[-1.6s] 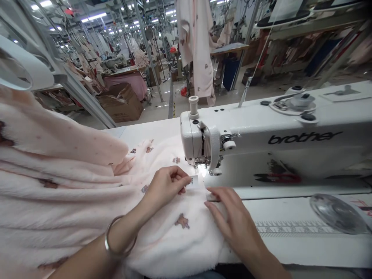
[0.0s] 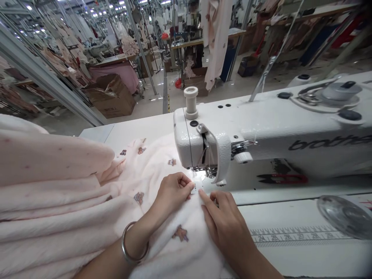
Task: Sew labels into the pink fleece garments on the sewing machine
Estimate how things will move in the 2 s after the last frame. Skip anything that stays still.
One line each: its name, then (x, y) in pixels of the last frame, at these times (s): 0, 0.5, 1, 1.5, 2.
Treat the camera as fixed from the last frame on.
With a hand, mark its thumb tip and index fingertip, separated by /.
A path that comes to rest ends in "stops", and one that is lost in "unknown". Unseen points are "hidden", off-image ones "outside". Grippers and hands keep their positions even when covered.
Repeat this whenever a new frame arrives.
pink fleece garment: (110, 205) (109, 207) (103, 210) (106, 205) (106, 202)
small white label: (196, 188) (196, 188) (197, 188) (196, 187) (192, 178)
left hand: (194, 184)/(191, 188) (194, 183)/(190, 188) (191, 215)/(199, 195) (188, 214)/(199, 193) (183, 203)/(194, 184)
right hand: (208, 206)/(200, 189) (209, 206)/(201, 190) (209, 207)/(199, 192) (210, 207)/(199, 191) (205, 195)/(195, 183)

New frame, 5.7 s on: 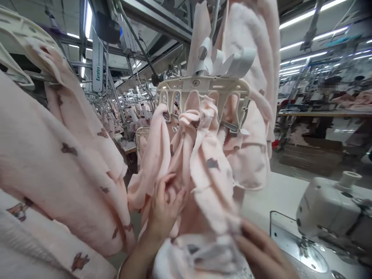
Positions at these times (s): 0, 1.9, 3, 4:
pink fleece garment: (198, 194) (279, 229) (213, 185) (213, 193)
left hand: (183, 191)/(177, 178) (330, 97)/(303, 130) unknown

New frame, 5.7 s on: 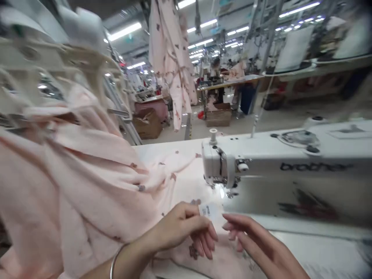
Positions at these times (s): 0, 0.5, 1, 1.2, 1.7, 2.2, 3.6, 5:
pink fleece garment: (108, 198) (108, 198) (108, 198) (145, 195) (150, 192) (150, 195) (149, 193) (149, 189)
small white label: (209, 212) (215, 228) (214, 219) (210, 201) (218, 204) (217, 204) (217, 203) (211, 196)
left hand: (210, 215)/(214, 235) (214, 221)/(209, 224) (213, 210)/(208, 213) (208, 197)/(204, 201) (216, 199)/(213, 203) (216, 199)/(213, 203) (211, 219)/(218, 206) (203, 190)/(205, 182)
right hand: (235, 233)/(224, 223) (220, 222)/(224, 235) (231, 226)/(227, 225) (231, 239)/(224, 227) (228, 222)/(225, 207) (228, 223)/(223, 206) (230, 224)/(222, 208) (229, 216)/(217, 201)

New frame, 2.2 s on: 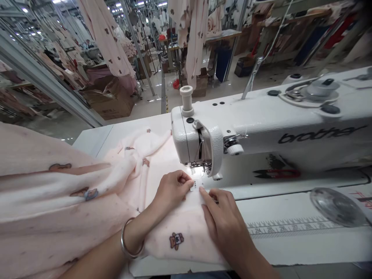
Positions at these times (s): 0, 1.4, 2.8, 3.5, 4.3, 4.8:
pink fleece garment: (99, 205) (98, 202) (101, 196) (102, 197) stops
small white label: (195, 186) (195, 187) (189, 178) (192, 177) (190, 176) (190, 175)
left hand: (194, 180)/(190, 185) (188, 207)/(196, 190) (179, 174)/(181, 164) (184, 198)/(193, 182) (183, 196)/(193, 182) (183, 194)/(192, 181)
right hand: (207, 204)/(202, 188) (209, 205)/(200, 189) (207, 196)/(195, 182) (205, 196)/(196, 181) (204, 193)/(195, 179) (204, 192)/(196, 178)

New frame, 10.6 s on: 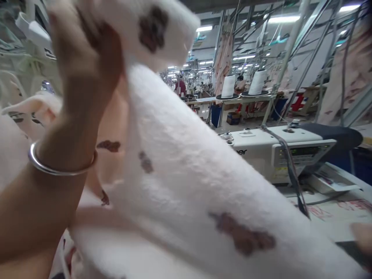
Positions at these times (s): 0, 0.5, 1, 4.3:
pink fleece garment: hidden (107, 192) (112, 183) (86, 159)

